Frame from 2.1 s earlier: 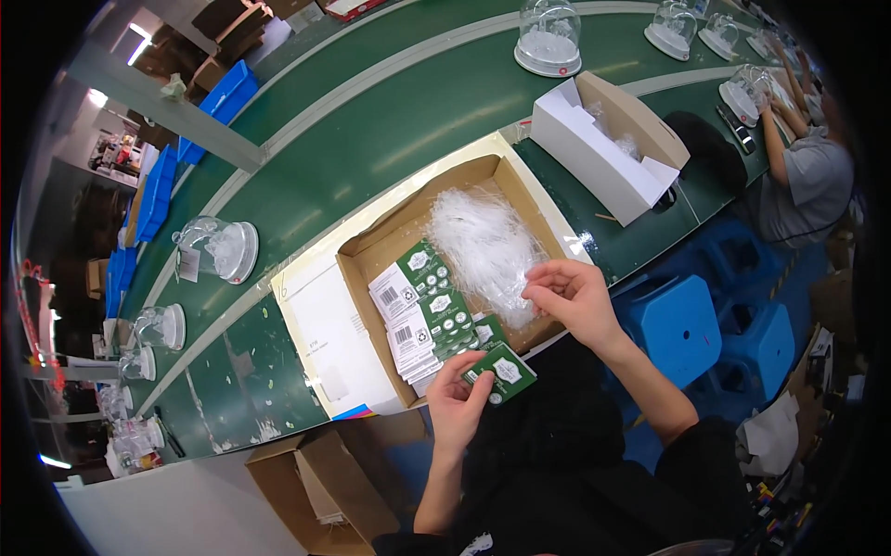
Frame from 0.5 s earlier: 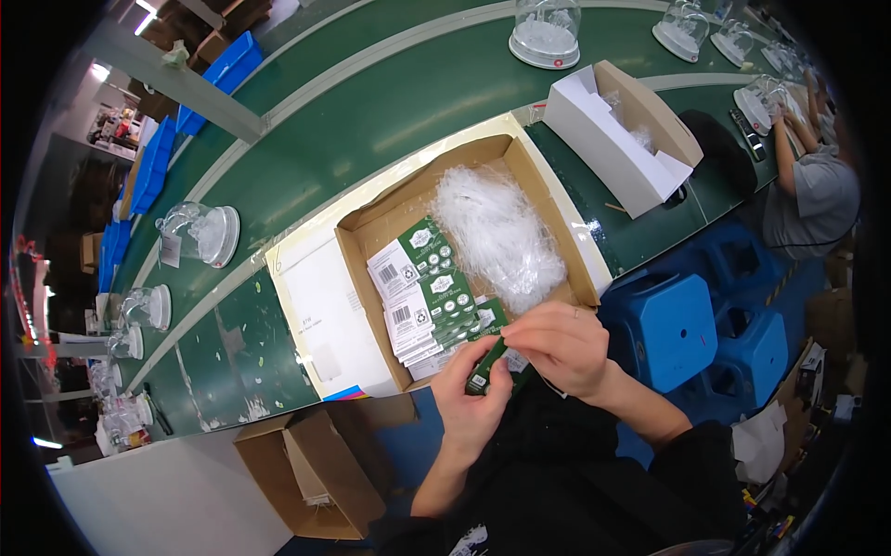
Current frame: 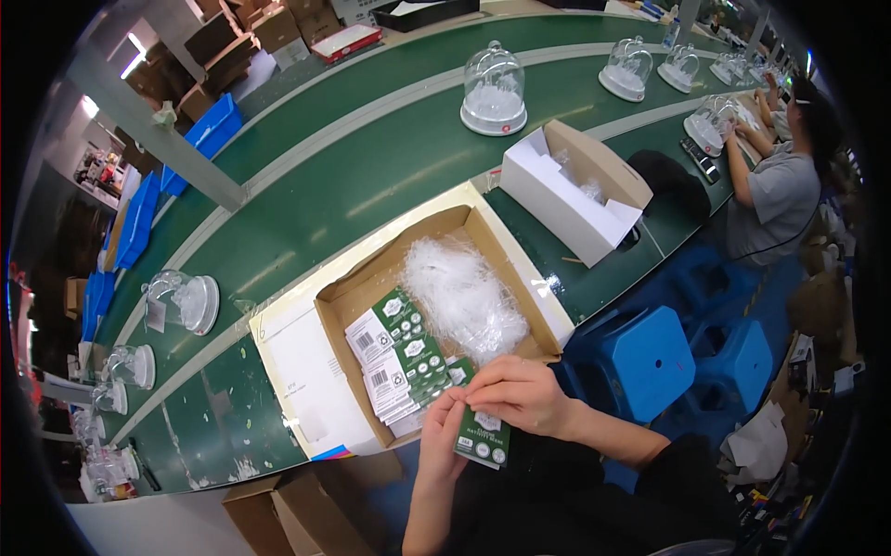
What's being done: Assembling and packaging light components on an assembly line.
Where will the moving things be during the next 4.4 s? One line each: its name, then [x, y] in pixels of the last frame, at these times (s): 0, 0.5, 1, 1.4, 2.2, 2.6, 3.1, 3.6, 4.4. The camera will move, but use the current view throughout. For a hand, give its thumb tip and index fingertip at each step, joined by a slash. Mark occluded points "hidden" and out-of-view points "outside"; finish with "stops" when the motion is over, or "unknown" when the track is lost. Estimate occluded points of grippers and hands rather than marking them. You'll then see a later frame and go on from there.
thin clear plastic loop fastener: [466, 398] [471, 400] [475, 402] [475, 413] [475, 403] [479, 404] [479, 413] stops
left hand: [452, 399]/[471, 394] [468, 394]/[480, 388] [474, 401]/[481, 396] [471, 411]/[467, 412] [464, 410]/[463, 408] [471, 413]/[469, 405] [476, 418]/[443, 391] unknown
right hand: [479, 406]/[474, 396] [485, 410]/[479, 402] [486, 412]/[482, 404] [489, 426]/[483, 417] [485, 402]/[474, 397] [491, 406]/[482, 397] [487, 419]/[481, 407] [493, 416]/[486, 410] [493, 418]/[488, 410]

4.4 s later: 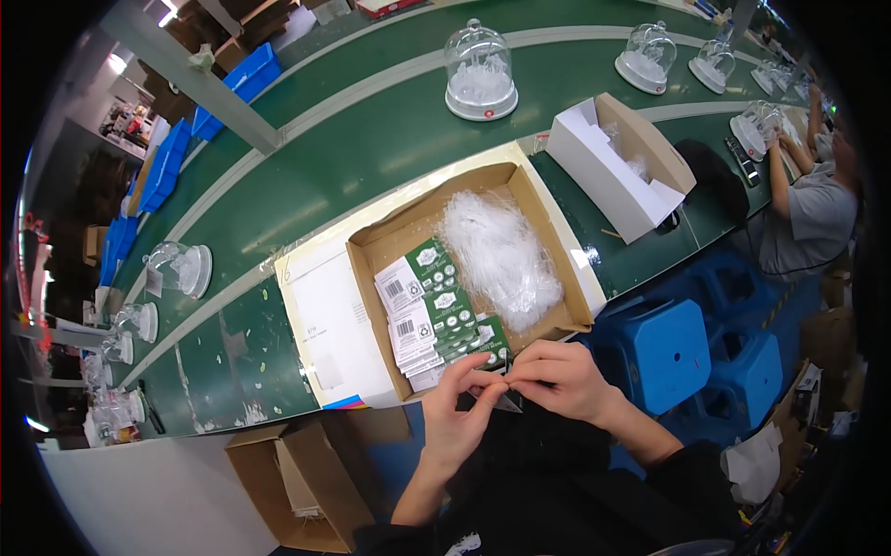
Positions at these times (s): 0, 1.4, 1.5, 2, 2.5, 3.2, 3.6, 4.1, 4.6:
green and white folded hang tag: [507, 399] [428, 412] [421, 405] [391, 184] [416, 59] [403, 68] hidden hidden hidden
thin clear plastic loop fastener: [505, 379] [481, 344] [488, 328] [471, 174] [430, 37] [409, 46] [406, 49] [402, 54] [399, 59]
left hand: [503, 385]/[483, 354] [479, 371]/[469, 348] [472, 356]/[456, 324] [446, 196]/[443, 172] [417, 56]/[412, 41] [394, 66]/[384, 53] [434, 46]/[432, 43] [422, 56]/[421, 47] [394, 67]/[389, 54]
right hand: [515, 385]/[512, 376] [509, 362]/[511, 352] [511, 325]/[515, 317] [484, 159]/[488, 165] [439, 34]/[447, 40] [416, 46]/[428, 52] [444, 34]/[440, 40] [423, 45]/[425, 57] [405, 58]/[412, 65]

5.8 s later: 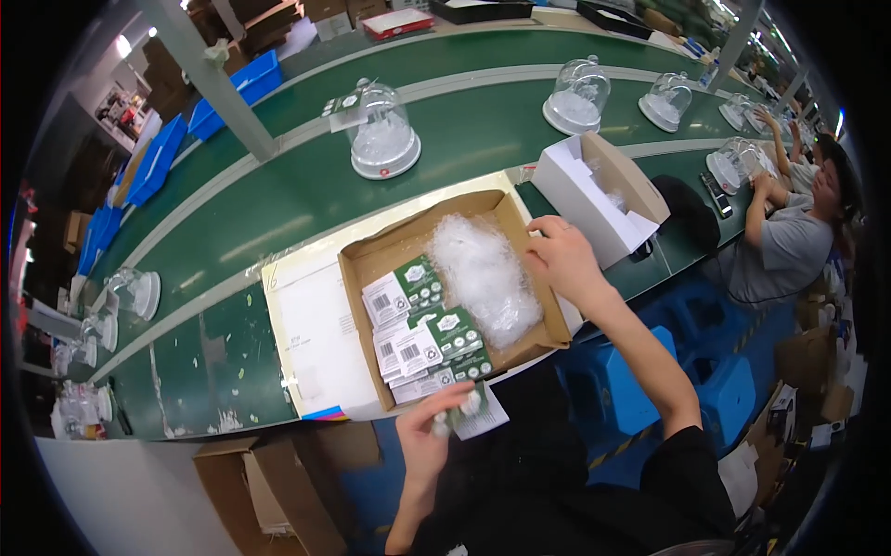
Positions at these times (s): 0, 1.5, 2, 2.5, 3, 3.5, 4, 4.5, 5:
green and white folded hang tag: [472, 413] [485, 372] [476, 386] [480, 394] [488, 393] [494, 412] [503, 430] [482, 420] [477, 413]
thin clear plastic loop fastener: hidden [490, 382] [498, 366] [500, 368] [503, 373] [506, 391] [496, 400] [480, 395] [485, 390]
left hand: [455, 408]/[452, 395] [491, 390]/[490, 375] [486, 384]/[481, 360] [488, 392]/[489, 363] [488, 393]/[494, 365] [492, 399]/[499, 388] [489, 402]/[493, 394] [466, 386]/[468, 382] [457, 379]/[463, 378]
right hand: [535, 256]/[534, 247] [497, 388]/[498, 375] [509, 373]/[506, 363] [506, 376]/[507, 364] [508, 380]/[518, 373] [511, 398]/[516, 389] [508, 404]/[504, 397] [500, 411]/[492, 400] [513, 398]/[501, 393]

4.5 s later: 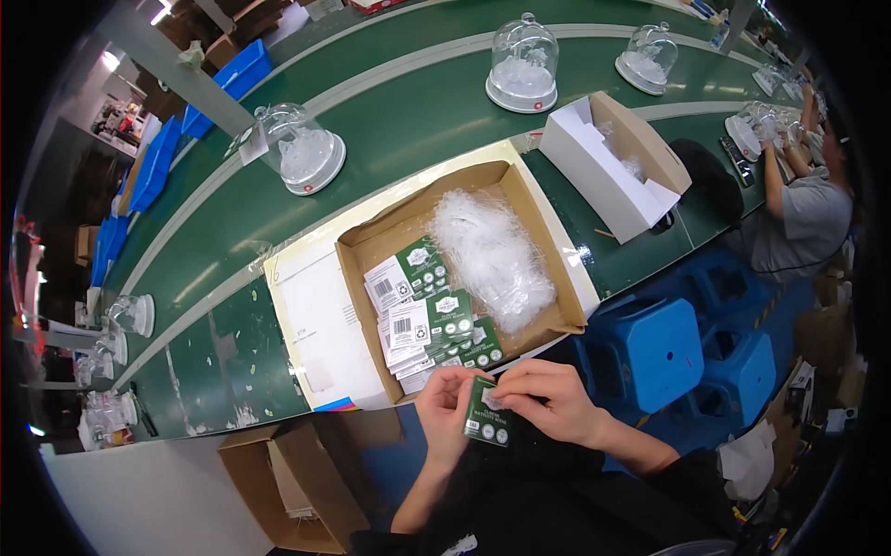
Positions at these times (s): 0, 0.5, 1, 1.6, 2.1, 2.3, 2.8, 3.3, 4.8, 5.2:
green and white folded hang tag: [487, 414] [477, 407] [476, 411] [499, 353] [494, 364] [498, 360] [492, 365] [492, 361] [494, 388] [489, 418]
thin clear plastic loop fastener: [484, 388] [490, 382] [471, 384] [498, 382] [507, 364] [508, 363] [507, 376] [505, 383] [501, 391] [490, 382]
left hand: [471, 377]/[474, 373] [462, 370]/[468, 369] [451, 368]/[456, 372] [482, 384]/[486, 374] [491, 377]/[496, 367] [493, 376]/[500, 365] [496, 383]/[498, 374] [502, 389]/[486, 362] [499, 396]/[494, 374] [495, 399]/[475, 363]
right hand: [505, 405]/[496, 395] [518, 393]/[506, 388] [504, 406]/[497, 395] [512, 386]/[502, 379] [520, 356]/[509, 349] [527, 357]/[515, 353] [514, 379]/[509, 375] [513, 382]/[508, 375] stops

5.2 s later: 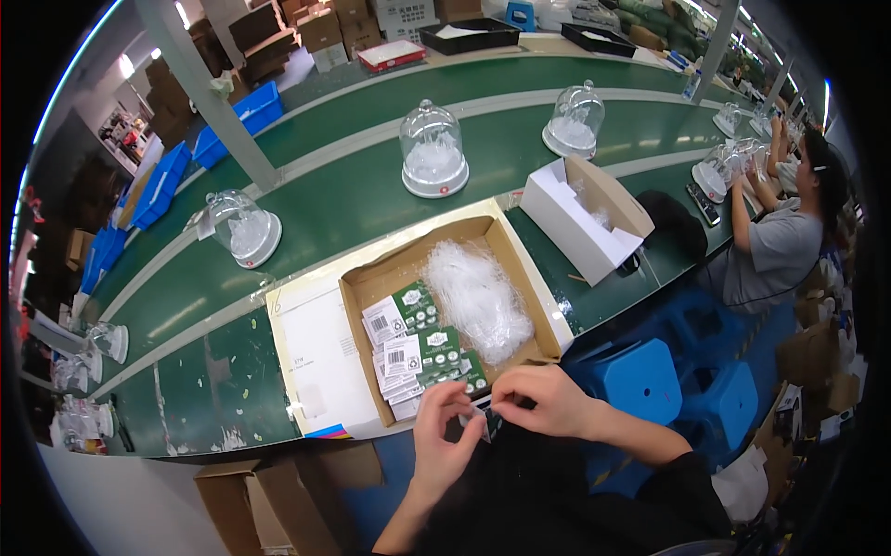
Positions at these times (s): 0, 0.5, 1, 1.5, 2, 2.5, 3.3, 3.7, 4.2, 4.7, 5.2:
green and white folded hang tag: [487, 420] [435, 267] [404, 136] [385, 140] [369, 145] hidden hidden [364, 143] stops
thin clear plastic loop fastener: [482, 402] [455, 236] [415, 110] [410, 112] [416, 112] hidden hidden hidden hidden hidden hidden
left hand: [487, 418]/[468, 386] [433, 274]/[429, 250] [399, 128]/[400, 113] [394, 117]/[393, 103] [408, 122]/[408, 114] [394, 129]/[397, 125] [371, 132]/[371, 129] [416, 272]/[414, 239] [417, 326]/[424, 291] [411, 331]/[408, 296] [425, 347]/[416, 317]
right hand: [501, 406]/[499, 398] [462, 227]/[459, 233] [427, 107]/[431, 107] [419, 116]/[422, 120] [413, 119]/[415, 125] [397, 130]/[398, 137] [390, 152]/[393, 156] [475, 299]/[475, 289] [482, 294]/[481, 282] [489, 283]/[489, 277] [505, 281]/[505, 269]

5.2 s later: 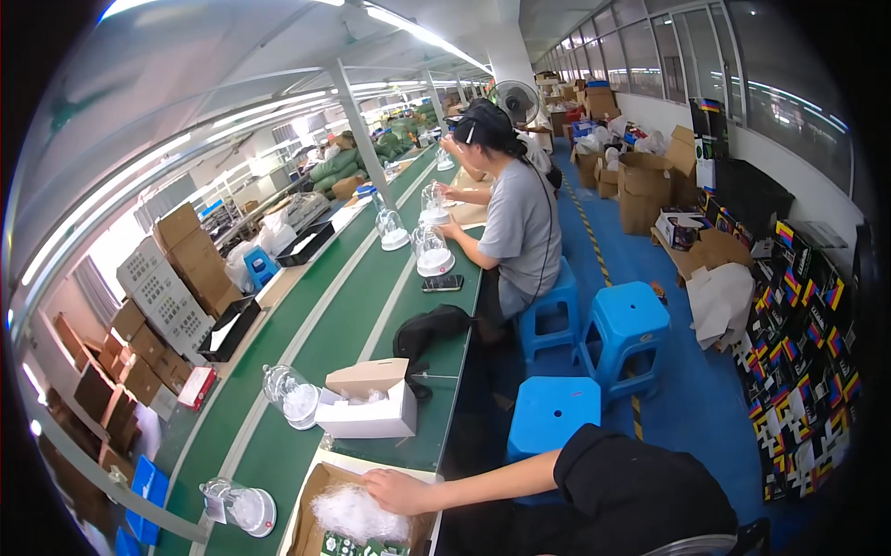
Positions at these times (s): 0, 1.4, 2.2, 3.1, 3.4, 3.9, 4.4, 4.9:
thin clear plastic loop fastener: hidden [405, 497] [404, 551] [396, 550] [396, 552] [404, 554] outside outside
left hand: outside outside outside outside/[397, 555] outside outside/[400, 554] outside outside
right hand: [380, 498]/[373, 491] [410, 490]/[404, 491] [410, 545]/[392, 538] [403, 547]/[394, 543] [405, 547]/[398, 544] [407, 547]/[402, 544] outside/[413, 552] outside

